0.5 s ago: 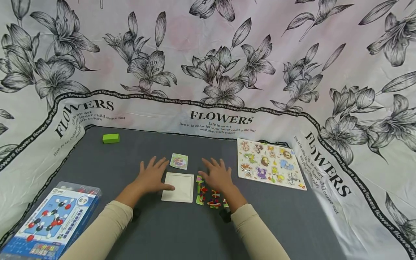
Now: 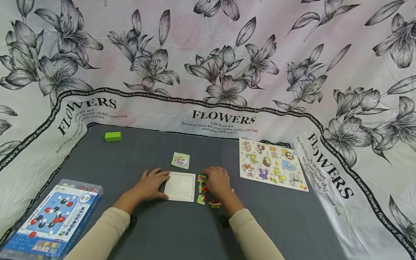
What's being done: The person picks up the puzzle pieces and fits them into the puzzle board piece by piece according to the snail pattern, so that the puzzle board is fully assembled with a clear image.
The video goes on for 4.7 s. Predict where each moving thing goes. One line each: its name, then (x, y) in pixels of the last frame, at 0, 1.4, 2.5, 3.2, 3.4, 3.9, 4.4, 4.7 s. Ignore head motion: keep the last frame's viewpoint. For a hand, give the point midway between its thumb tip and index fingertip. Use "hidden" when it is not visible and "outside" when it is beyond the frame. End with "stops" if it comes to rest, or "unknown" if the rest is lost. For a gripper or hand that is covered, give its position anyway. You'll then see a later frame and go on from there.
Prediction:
green and pink corner puzzle piece: (202, 178) (181, 179) (173, 179) stops
green edge puzzle piece: (214, 179) (214, 179) (214, 179) (213, 178) (213, 178) (213, 178) (209, 178) (195, 177)
right hand: (206, 176) (186, 177) (177, 177) (209, 177) (215, 178) (216, 180) (213, 179) (200, 178)

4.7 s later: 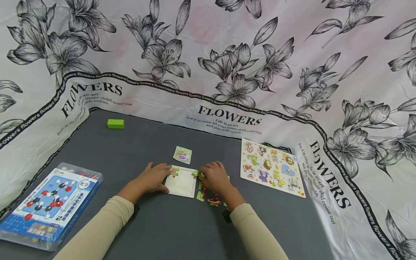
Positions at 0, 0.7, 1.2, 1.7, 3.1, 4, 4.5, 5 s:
green edge puzzle piece: (198, 174) (181, 172) stops
green corner puzzle piece: (226, 179) (226, 179) (226, 179) (226, 179) (225, 179) (194, 176) (191, 175) (191, 174)
right hand: (202, 175) (187, 173) (186, 173) (202, 170) (228, 176) (196, 175) (195, 174) (199, 175)

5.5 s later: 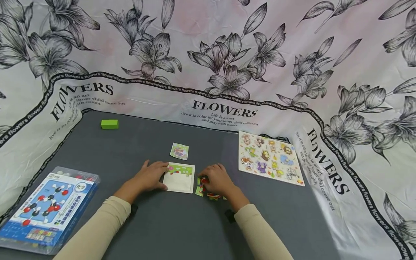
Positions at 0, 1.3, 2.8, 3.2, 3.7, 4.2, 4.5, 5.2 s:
green and red edge puzzle piece: (202, 181) (173, 176) stops
right hand: (205, 178) (178, 175) (174, 175) (175, 174) (196, 174) (216, 180) (218, 183) (213, 181)

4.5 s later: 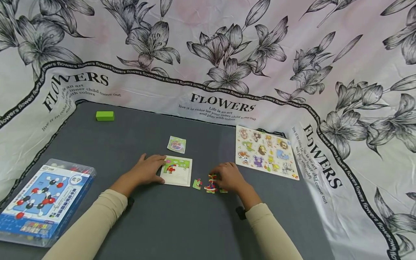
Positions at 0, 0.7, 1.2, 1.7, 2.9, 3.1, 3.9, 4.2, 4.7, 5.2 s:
red and orange center puzzle piece: (212, 178) (208, 176) (183, 173) (176, 170) stops
green and cream edge puzzle piece: (225, 179) (225, 179) (225, 179) (225, 179) (225, 179) (225, 178) (226, 178) (224, 176) (193, 172) (185, 171)
right hand: (215, 178) (211, 176) (187, 172) (181, 171) (196, 165) (212, 169) (230, 178) (228, 176) (198, 173) (190, 173)

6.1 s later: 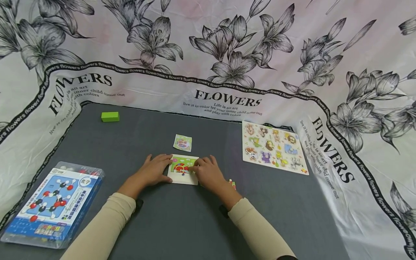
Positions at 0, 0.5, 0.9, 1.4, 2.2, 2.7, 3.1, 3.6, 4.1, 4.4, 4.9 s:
green and purple corner puzzle piece: (204, 183) (205, 183) (205, 182) (202, 178) (175, 176) stops
right hand: (196, 169) (205, 176) (209, 184) (205, 180) (179, 177) (177, 177) (178, 177) (197, 178) (219, 183) (220, 185) (216, 182)

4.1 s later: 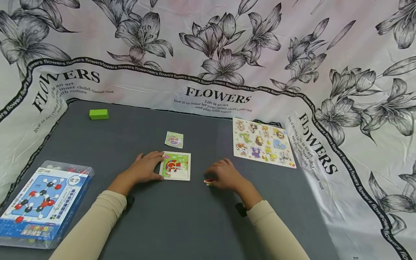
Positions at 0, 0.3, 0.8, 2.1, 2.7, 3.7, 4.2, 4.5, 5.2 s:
red, purple and green edge puzzle piece: (209, 181) (210, 181) (205, 178) (174, 173) stops
green and red corner puzzle piece: (222, 180) (222, 180) (222, 180) (222, 180) (222, 180) (223, 180) (222, 180) (219, 179) (185, 174)
right hand: (210, 179) (212, 180) (208, 178) (177, 173) (178, 173) (223, 179) (225, 180) (222, 178) (190, 175)

